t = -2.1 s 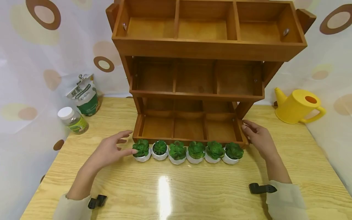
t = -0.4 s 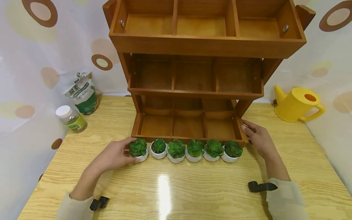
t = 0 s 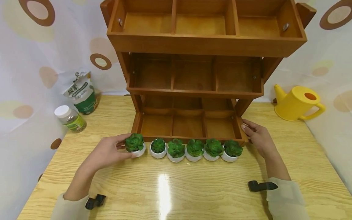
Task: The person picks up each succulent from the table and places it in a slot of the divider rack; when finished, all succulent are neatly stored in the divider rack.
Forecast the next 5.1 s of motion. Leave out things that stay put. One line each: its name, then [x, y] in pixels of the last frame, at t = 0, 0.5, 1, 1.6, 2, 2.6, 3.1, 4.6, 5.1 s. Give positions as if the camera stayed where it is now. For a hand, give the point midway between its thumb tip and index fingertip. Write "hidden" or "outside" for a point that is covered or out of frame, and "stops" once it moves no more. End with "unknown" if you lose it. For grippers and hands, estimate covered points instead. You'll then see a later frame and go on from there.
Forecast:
green rosette succulent in white pot: [136, 145] [134, 129] [143, 119] [155, 118] [159, 120] stops
left hand: [139, 143] [138, 128] [147, 118] [159, 118] [162, 119] [162, 121] [160, 122] [159, 145] [163, 146]

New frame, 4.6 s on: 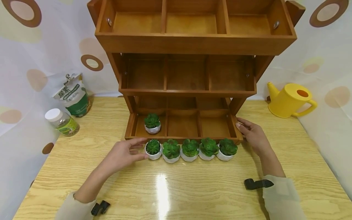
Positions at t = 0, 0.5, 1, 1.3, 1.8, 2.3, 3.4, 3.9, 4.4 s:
small spiky succulent in white pot: [153, 149] [153, 149] [153, 152] [153, 152] [151, 153] [154, 140] [173, 122] [181, 123] [184, 123]
left hand: [154, 146] [158, 147] [159, 149] [160, 150] [158, 150] [160, 138] [179, 121] [187, 122] [190, 122]

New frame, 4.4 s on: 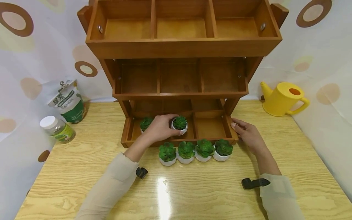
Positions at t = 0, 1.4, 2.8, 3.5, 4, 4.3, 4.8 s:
left hand: [185, 123] [188, 124] [166, 138] [166, 148] [169, 150] [171, 151] [171, 152]

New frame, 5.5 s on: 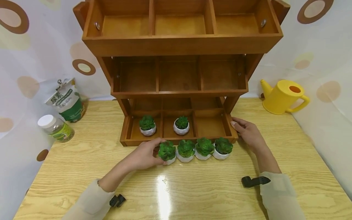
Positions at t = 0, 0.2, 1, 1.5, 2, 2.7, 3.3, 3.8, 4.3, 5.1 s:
leafy green succulent in white pot: [167, 153] [167, 154] [163, 148] [170, 138] [184, 129] [195, 127] [207, 121] [216, 122] [219, 125] [218, 126]
left hand: [172, 151] [172, 152] [168, 145] [173, 136] [187, 128] [198, 126] [209, 120] [218, 120] [221, 123] [220, 125]

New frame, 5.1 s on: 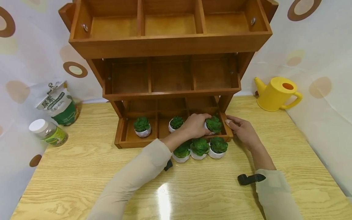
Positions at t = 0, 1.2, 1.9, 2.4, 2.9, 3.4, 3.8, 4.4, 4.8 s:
left hand: [215, 124] [215, 121] [188, 128] [179, 140] [178, 146] [182, 147] [184, 147] [184, 148] [186, 150]

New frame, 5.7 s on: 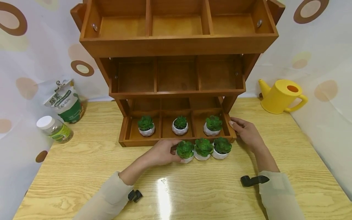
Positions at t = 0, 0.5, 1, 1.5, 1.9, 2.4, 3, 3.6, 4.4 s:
broad-leaved succulent in white pot: [185, 152] [183, 153] [179, 148] [168, 134] [149, 107] [132, 83] [129, 75] [134, 75] [135, 78]
left hand: [190, 151] [188, 151] [182, 145] [172, 133] [156, 108] [140, 85] [137, 78] [141, 78] [141, 80]

